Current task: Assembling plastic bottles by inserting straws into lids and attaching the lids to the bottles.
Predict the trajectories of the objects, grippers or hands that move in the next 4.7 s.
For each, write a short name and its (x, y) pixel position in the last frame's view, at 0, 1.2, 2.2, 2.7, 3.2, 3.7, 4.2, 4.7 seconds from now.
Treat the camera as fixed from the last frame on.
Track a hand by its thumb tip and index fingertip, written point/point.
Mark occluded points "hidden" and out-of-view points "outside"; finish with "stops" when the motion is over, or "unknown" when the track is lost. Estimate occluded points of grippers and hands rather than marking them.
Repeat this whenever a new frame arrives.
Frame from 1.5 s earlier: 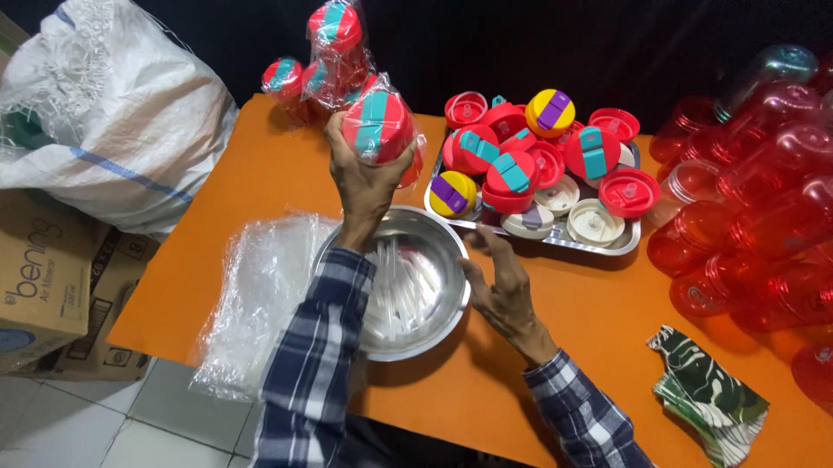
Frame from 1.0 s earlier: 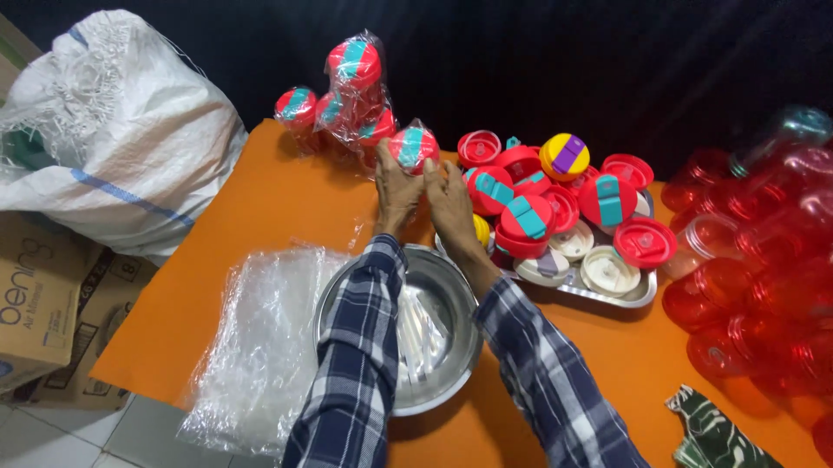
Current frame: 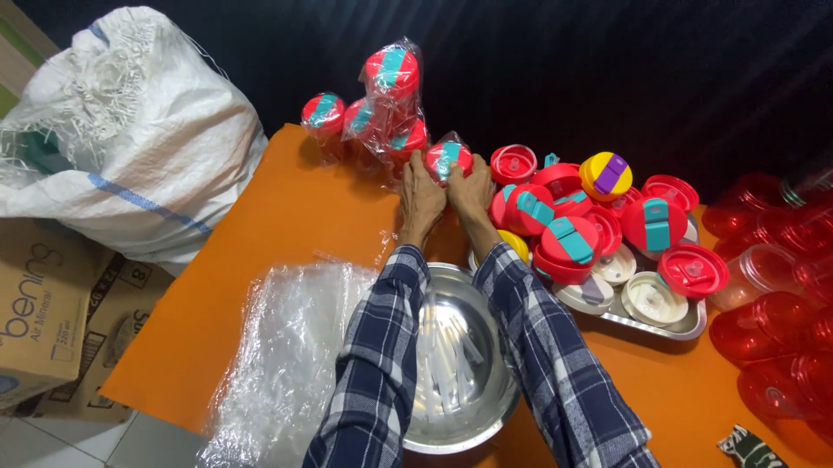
plastic-wrapped red bottle with lid: (448, 165) (448, 146) (448, 146) (445, 154) stops
left hand: (455, 174)/(419, 150) (448, 172)/(426, 152) (449, 173)/(430, 152) (436, 183)/(411, 162) (442, 200)/(435, 183) (559, 309)/(568, 289) (601, 402)/(603, 392) (598, 403)/(584, 419)
right hand: (455, 164)/(474, 155) (453, 145)/(476, 143) (454, 149)/(471, 145) (482, 142)/(476, 155) (507, 164)/(497, 168) (563, 278)/(554, 275) (604, 370)/(597, 364) (592, 381)/(590, 371)

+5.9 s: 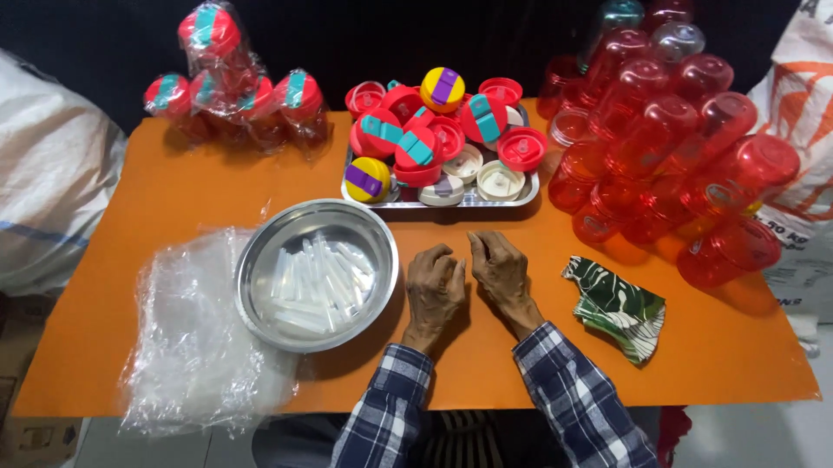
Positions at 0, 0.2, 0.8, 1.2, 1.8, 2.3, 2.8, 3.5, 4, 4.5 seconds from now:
translucent red bottle with logo: (739, 178) (739, 178) (739, 178) (739, 178) (745, 174) (759, 187) (525, 275) (459, 257) (458, 254) (461, 270)
green leaf-patterned cloth: (617, 307) (617, 307) (617, 307) (617, 307) (617, 307) (617, 307) (617, 307) (572, 307) (465, 272) (465, 283)
left hand: (463, 258)/(456, 268) (474, 267)/(458, 231) (496, 277)/(479, 253) (577, 262)/(561, 212) (678, 260)/(700, 205) (686, 276)/(667, 206) (531, 274)/(527, 241) (434, 248)/(450, 238) (438, 247)/(457, 243) (457, 269)/(468, 251)
right hand: (473, 233)/(475, 244) (482, 232)/(483, 238) (539, 234)/(544, 222) (681, 192)/(768, 166) (704, 173)/(818, 131) (712, 190)/outside (534, 264)/(537, 230) (577, 330)/(565, 303) (447, 284)/(462, 281) (428, 315)/(443, 284)

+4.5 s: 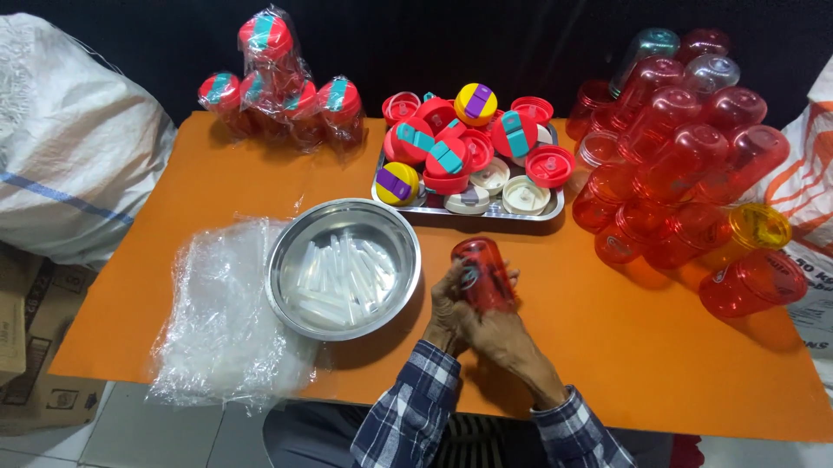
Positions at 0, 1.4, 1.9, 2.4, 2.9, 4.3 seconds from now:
green leaf-patterned cloth: (484, 289) (479, 303) (492, 287) (481, 308) (473, 329) (481, 326)
left hand: (481, 272)/(491, 256) (476, 267)/(474, 260) (466, 257)/(473, 257) (463, 259)/(471, 258) (453, 264)/(462, 265) (465, 264)/(477, 254)
right hand: (448, 313)/(463, 286) (478, 329)/(474, 315) (489, 324)/(479, 304) (460, 338)/(458, 290) (442, 325)/(456, 281) (463, 305)/(467, 292)

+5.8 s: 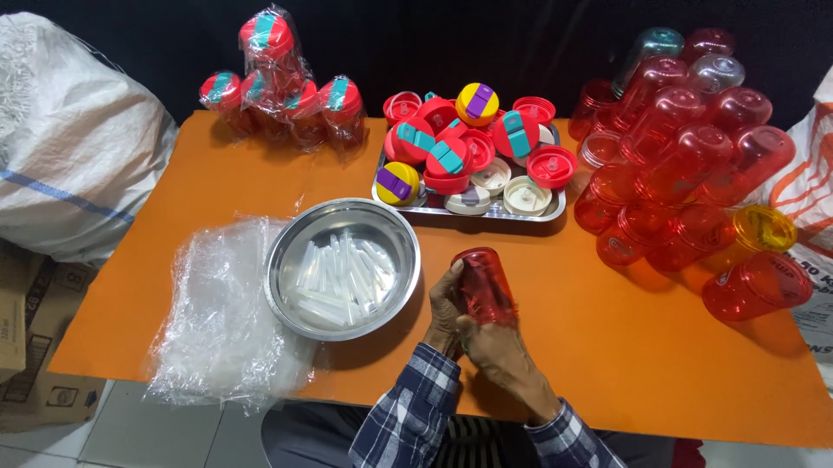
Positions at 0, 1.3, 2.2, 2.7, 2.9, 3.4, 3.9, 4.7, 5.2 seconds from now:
translucent red bottle with logo: (484, 286) (478, 284) (480, 286) (488, 278) (483, 282) (475, 273) (478, 267) (480, 284) (486, 291)
green leaf-patterned cloth: (482, 296) (472, 316) (477, 298) (486, 292) (486, 296) (487, 314) (491, 296) (515, 282) (495, 245)
left hand: (465, 266)/(472, 264) (451, 264)/(478, 264) (445, 261)/(474, 258) (475, 259)/(486, 250) (452, 260)/(470, 251) (446, 250)/(485, 256) (452, 259)/(482, 253) (464, 256)/(478, 255) (464, 256)/(489, 261)
right hand: (455, 331)/(462, 281) (434, 348)/(462, 285) (439, 342)/(454, 287) (441, 332)/(460, 278) (446, 330)/(460, 288) (461, 325)/(464, 338) (472, 331)/(475, 299) (491, 284)/(489, 297) (471, 255)/(482, 257)

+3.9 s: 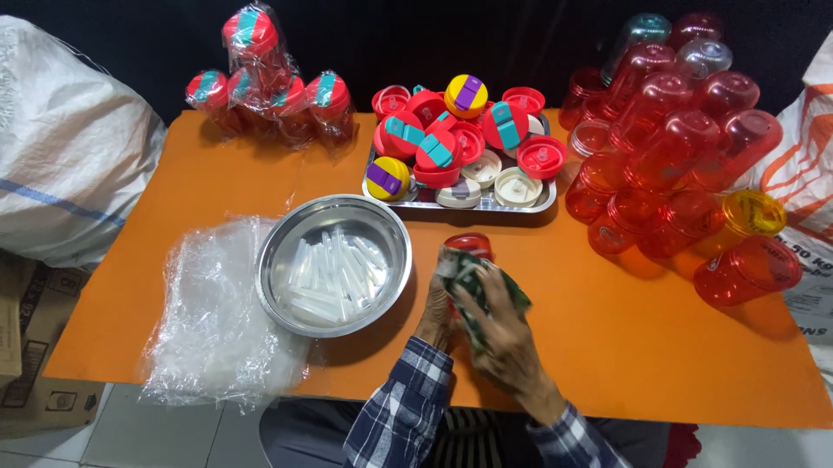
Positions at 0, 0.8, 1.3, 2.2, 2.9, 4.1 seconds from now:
translucent red bottle with logo: (466, 257) (464, 274) (472, 281) (479, 279) (456, 276) (470, 280)
green leaf-patterned cloth: (479, 286) (503, 271) (482, 235) (500, 244) (480, 255) (479, 222)
left hand: (439, 251)/(471, 244) (451, 247)/(465, 246) (451, 247)/(476, 252) (496, 271)/(497, 258) (472, 257)/(479, 247) (493, 272)/(495, 252)
right hand: (461, 322)/(463, 289) (479, 274)/(478, 287) (457, 246)/(470, 248) (498, 267)/(500, 239) (462, 291)/(475, 249) (486, 235)/(479, 240)

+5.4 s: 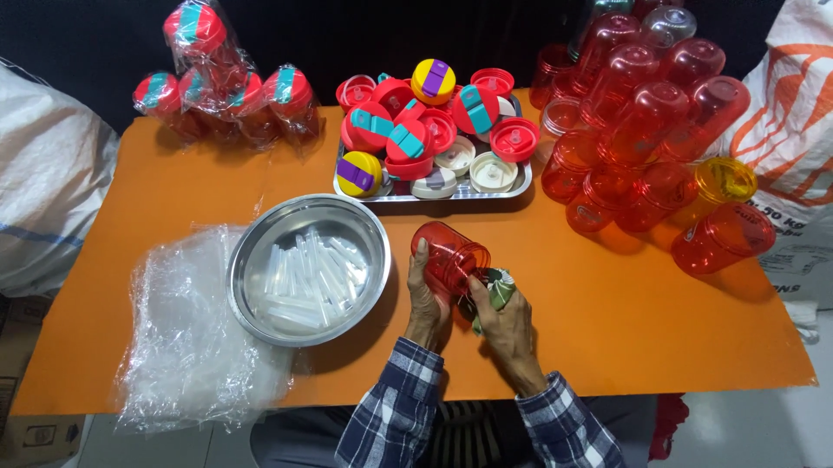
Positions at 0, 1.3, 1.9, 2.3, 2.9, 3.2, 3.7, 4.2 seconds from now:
translucent red bottle with logo: (449, 259) (584, 258) stops
green leaf-patterned cloth: (492, 291) (632, 255) (656, 254) (511, 271) (428, 155) (425, 150) (432, 143) (437, 150)
red lid with teal flip tab: (409, 140) (409, 140) (409, 140) (409, 140) (409, 140) (402, 140) (406, 140) (417, 122)
left hand: (421, 243)/(435, 234) (560, 293)/(549, 254) (544, 296)/(540, 256) (484, 266)/(480, 248) (419, 215)/(400, 181) (417, 210)/(399, 174) (429, 207)/(415, 175) (422, 192)/(407, 173)
right hand: (472, 282)/(479, 309) (626, 252)/(634, 279) (623, 243)/(649, 275) (497, 258)/(510, 266) (408, 138)/(428, 151) (406, 142)/(424, 149) (409, 138)/(423, 143) (427, 122)/(435, 130)

